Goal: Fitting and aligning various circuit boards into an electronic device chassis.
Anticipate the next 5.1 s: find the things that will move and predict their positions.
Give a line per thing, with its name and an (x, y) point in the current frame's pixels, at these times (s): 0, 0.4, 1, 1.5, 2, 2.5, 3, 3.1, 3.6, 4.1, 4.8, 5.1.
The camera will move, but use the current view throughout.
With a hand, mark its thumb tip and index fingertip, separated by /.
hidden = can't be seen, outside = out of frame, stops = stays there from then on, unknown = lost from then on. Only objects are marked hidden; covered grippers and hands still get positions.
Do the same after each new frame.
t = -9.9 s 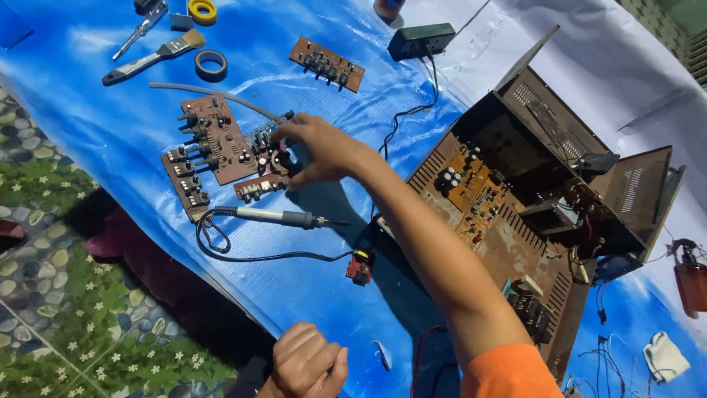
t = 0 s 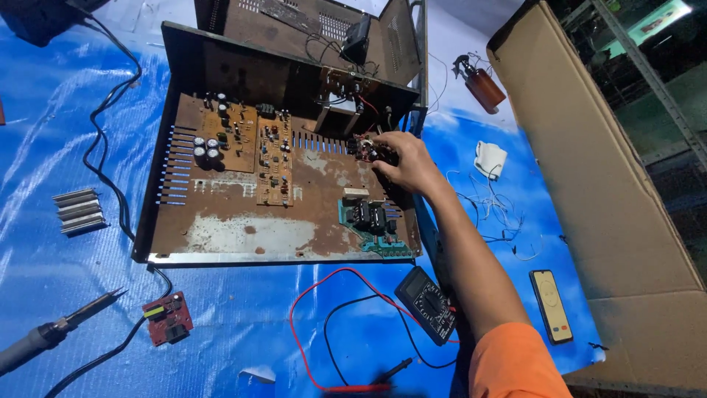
small brown circuit board with jacks and wires: (372, 151) (350, 149) stops
small blue circuit board: hidden hidden outside outside outside outside outside outside (303, 148) (293, 155) stops
right hand: (378, 164)/(375, 141) (333, 170)/(328, 143) outside outside outside outside outside (53, 198)/(50, 184) (326, 160)/(337, 159) (314, 166)/(323, 154) (317, 166)/(313, 140) (316, 165)/(319, 140)

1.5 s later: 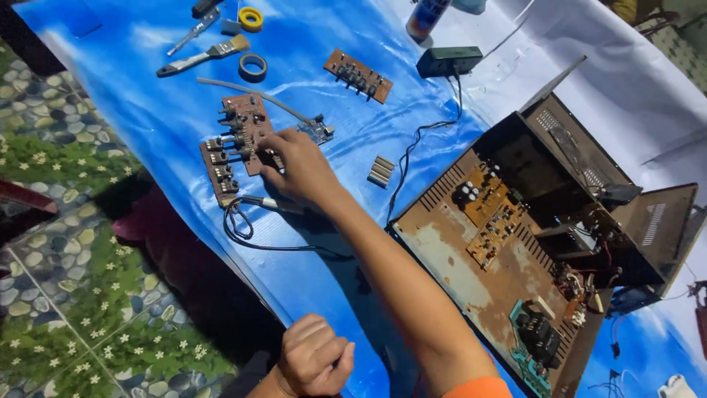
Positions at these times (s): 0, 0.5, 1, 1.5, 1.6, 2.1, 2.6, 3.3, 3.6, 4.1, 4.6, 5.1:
small blue circuit board: (313, 132) (306, 141) (331, 148) (393, 172) (457, 174) (564, 263) (537, 259) stops
left hand: (349, 343)/(344, 351) (348, 345)/(340, 361) (354, 335)/(351, 343) (337, 341)/(322, 357) (338, 342)/(322, 357) (327, 347)/(317, 357) (336, 345)/(304, 368) (338, 345)/(313, 367) (340, 344)/(326, 354) (336, 347)/(322, 357) stops
right hand: (266, 168)/(261, 149) (319, 159)/(319, 113) (342, 169)/(355, 155) (399, 184)/(407, 167) (463, 189)/(470, 183) (577, 286)/(592, 293) (551, 280)/(567, 278) (555, 282)/(568, 263) (557, 281)/(577, 268) stops

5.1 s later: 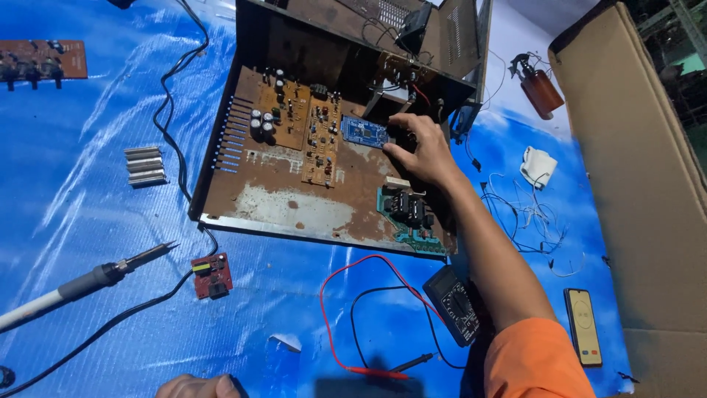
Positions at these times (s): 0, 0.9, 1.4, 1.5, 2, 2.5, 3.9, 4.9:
wide brown circuit board with four potentiometers: outside outside outside outside outside outside (340, 177) (319, 217)
left hand: (229, 374)/(224, 388) (229, 376)/(232, 391) outside outside outside outside (213, 378)/outside (212, 381)/outside
right hand: (388, 148)/(393, 121) (326, 186)/(325, 145) (61, 274)/(9, 230) outside outside outside (374, 220)/(387, 203) (358, 246)/(367, 236)

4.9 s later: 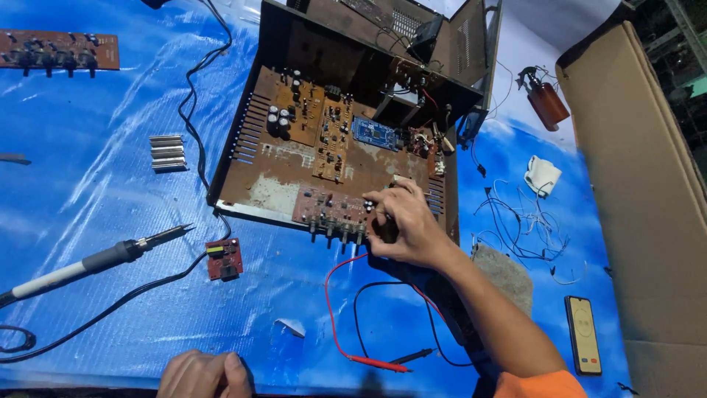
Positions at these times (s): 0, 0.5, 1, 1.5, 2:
wide brown circuit board with four potentiometers: (335, 211) (302, 207) (301, 206) (300, 207) (292, 206)
right hand: (374, 235)/(383, 225) (339, 233)/(345, 222) (340, 237)/(327, 205) (334, 237)/(324, 201) (329, 245)/(300, 207)

